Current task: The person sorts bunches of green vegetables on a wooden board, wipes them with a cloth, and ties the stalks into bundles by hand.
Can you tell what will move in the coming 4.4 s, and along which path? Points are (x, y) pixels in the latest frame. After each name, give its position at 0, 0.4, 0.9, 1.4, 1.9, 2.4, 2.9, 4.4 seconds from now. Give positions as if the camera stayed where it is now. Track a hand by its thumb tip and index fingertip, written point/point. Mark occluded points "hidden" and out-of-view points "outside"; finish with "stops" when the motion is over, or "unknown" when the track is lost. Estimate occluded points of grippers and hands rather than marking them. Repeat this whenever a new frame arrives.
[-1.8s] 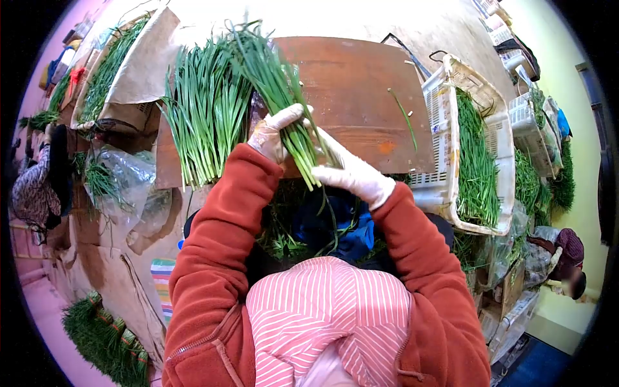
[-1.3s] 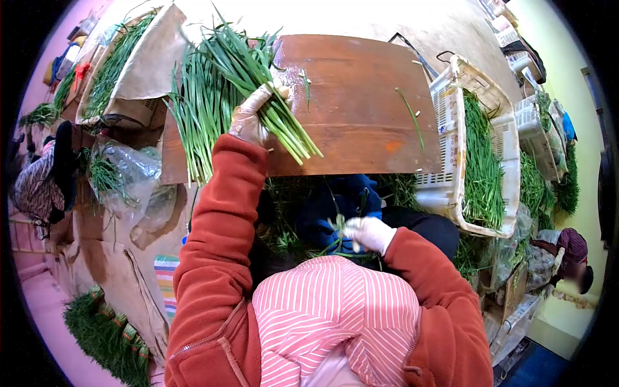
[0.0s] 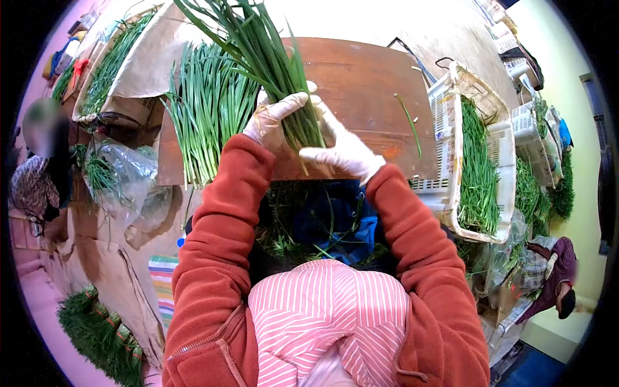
small bunch of trimmed green stalks: (280, 82) (308, 117) (305, 123) (197, 127) (194, 109) hidden hidden hidden
large bunch of trimmed green stalks: (208, 111) (208, 111) (208, 111) (208, 111) (208, 111) (208, 111) (208, 111) (254, 187)
left hand: (299, 98)/(308, 92) (314, 117)/(331, 129) (325, 142)/(318, 145) (219, 121)/(220, 128) (205, 106)/(176, 109) (174, 119)/(162, 119) (166, 125)/(156, 133) (278, 190)/(289, 181)
right hand: (305, 154)/(317, 105) (308, 175)/(297, 188) (318, 187)/(314, 188) (292, 204)/(302, 199) (309, 178)/(313, 175) (263, 175)/(261, 157) (266, 152)/(261, 123) (277, 210)/(281, 174)

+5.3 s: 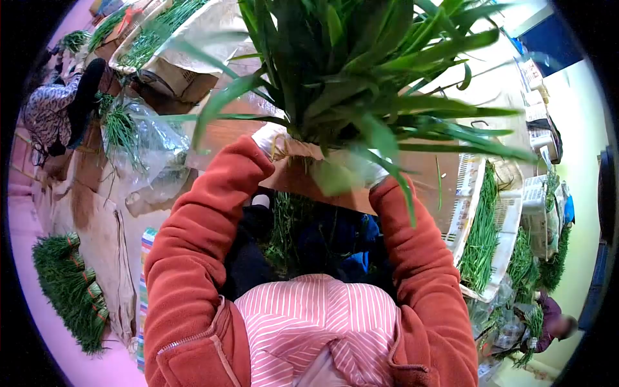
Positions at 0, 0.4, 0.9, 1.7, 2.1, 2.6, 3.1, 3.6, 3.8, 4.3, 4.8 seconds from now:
large bunch of trimmed green stalks: (334, 92) (281, 76) (283, 108) (279, 107) (281, 101) (281, 105) (279, 107) (327, 98) stops
left hand: (321, 118)/(329, 113) (285, 78)/(296, 71) (276, 102)/(261, 94) (277, 107)/(254, 87) (279, 108)/(250, 85) (283, 120)/(249, 89) (271, 109)/(243, 84) (245, 81)/(233, 72) (274, 70)/(253, 51) (489, 209)/(486, 196) (484, 251)/(472, 249)
right hand: (333, 133)/(327, 125) (277, 92)/(270, 73) (282, 112)/(314, 101) (271, 129)/(283, 112) (250, 169)/(260, 167) (314, 150)/(323, 132) (299, 143)/(306, 139) (428, 238)/(438, 220) (471, 283)/(477, 278) (488, 265)/(495, 267) (489, 260)/(491, 264)

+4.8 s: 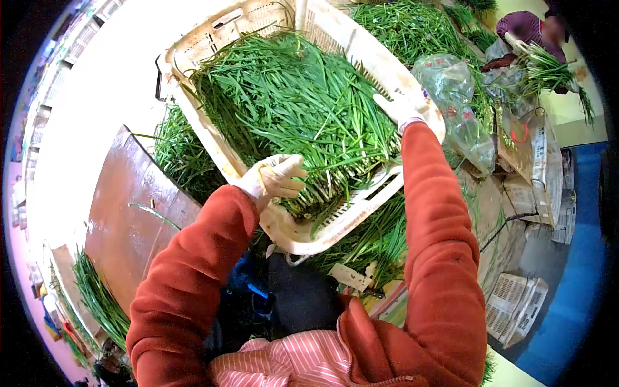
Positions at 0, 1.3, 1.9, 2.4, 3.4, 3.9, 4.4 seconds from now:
armful of untrimmed green stalks: (290, 145) (291, 127) (295, 130) (292, 129) (90, 234) (115, 270) (126, 246)
left hand: (299, 156)/(301, 162) (296, 145)/(276, 149) (290, 122)/(300, 133) (264, 104)/(289, 118) (92, 256)/(102, 241) (101, 290)/(111, 274) (104, 296)/(112, 280)
right hand: (374, 98)/(390, 91) (282, 177)/(303, 148) (337, 119)/(337, 136) (337, 107)/(324, 109) (93, 272)/(102, 239) (111, 265)/(125, 213) (287, 191)/(327, 150)

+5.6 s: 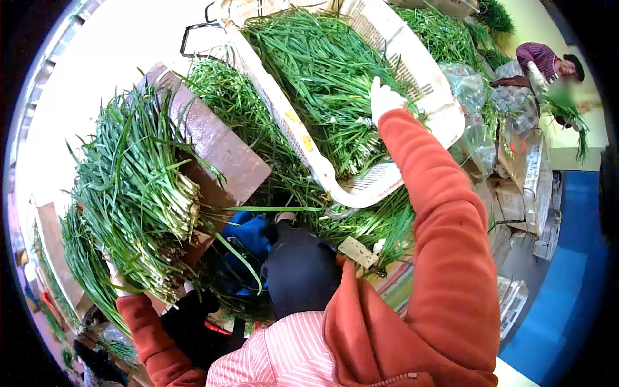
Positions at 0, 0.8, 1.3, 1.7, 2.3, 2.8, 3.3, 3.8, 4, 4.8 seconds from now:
armful of untrimmed green stalks: (133, 193) (131, 195) (139, 175) (141, 187) (136, 179) (145, 147) stops
small handful of untrimmed green stalks: (358, 97) (152, 180) hidden hidden hidden hidden hidden hidden hidden hidden
bunch of long leafy green stalks: hidden hidden hidden hidden hidden (107, 247) (122, 256) (120, 287) (115, 271) (122, 286)
left hand: (103, 250)/(115, 236) (108, 242)/(124, 226) (115, 222)/(129, 211) (113, 271)/(125, 257) (135, 271)/(149, 258) (131, 270)/(140, 258) (140, 265)/(144, 255) (131, 300)/(139, 287) (131, 293)/(136, 278) (143, 313)/(151, 303)
right hand: (380, 98)/(380, 79) (145, 216)/(176, 144) (162, 206)/(175, 141) (164, 214)/(170, 151) (174, 289)/(156, 247) (155, 291)/(149, 269) (144, 274)/(117, 245) (145, 289)/(109, 260) (138, 266)/(121, 252) (131, 238)/(111, 224)

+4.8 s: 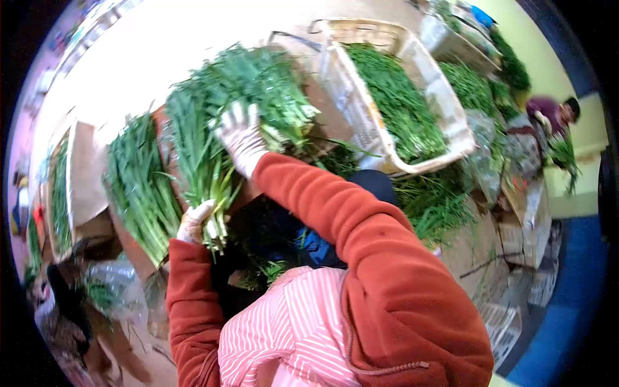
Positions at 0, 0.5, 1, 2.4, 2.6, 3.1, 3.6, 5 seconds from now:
bunch of long leafy green stalks: (203, 169) (160, 214) (169, 193) (255, 193) (246, 189) (217, 172) (327, 138) (183, 181)
a few long green stalks: hidden hidden hidden (348, 97) (431, 111) (497, 191) (483, 204) (470, 199)
left hand: (211, 202)/(219, 200) (180, 274)/(202, 256) (201, 259)/(209, 235) (249, 267)/(253, 247) (239, 264)/(246, 261) (215, 232)/(232, 229) (312, 176)/(336, 171) (184, 230)/(199, 198)
right hand: (230, 140)/(214, 123) (248, 125)/(230, 97) (230, 211)/(213, 153) (398, 52)/(390, 49) (501, 97)/(495, 85) (543, 168)/(535, 157) (540, 102)/(524, 89) (505, 175)/(508, 177)

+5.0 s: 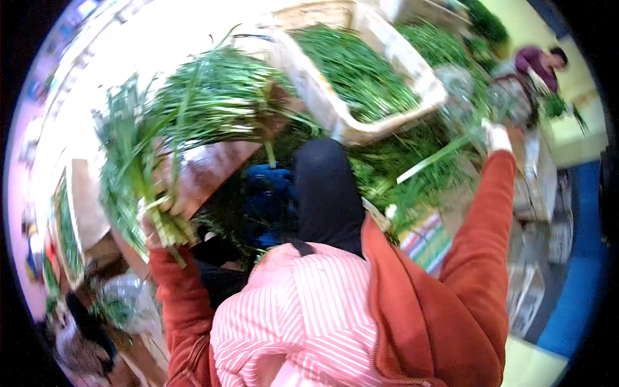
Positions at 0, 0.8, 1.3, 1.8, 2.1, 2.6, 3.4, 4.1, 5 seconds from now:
bunch of long leafy green stalks: (140, 174) (175, 162) (134, 133) (126, 163) (124, 158) (108, 160) (145, 283) (159, 329) (159, 336)
left hand: (145, 213)/(156, 187) (198, 206)/(204, 192) (160, 196)/(146, 174) (145, 171)/(150, 160) (131, 171)/(135, 162) (157, 172)/(161, 161) (163, 257)/(160, 242) (152, 337)/(148, 334) (150, 356)/(148, 355)
right hand: (482, 115)/(488, 119) (171, 129)/(169, 146) (121, 152)/(123, 134) (133, 193)/(121, 129) (129, 186)/(126, 145) (112, 193)/(105, 149) (151, 310)/(111, 279) (175, 276)/(180, 253) (198, 238)/(203, 222)

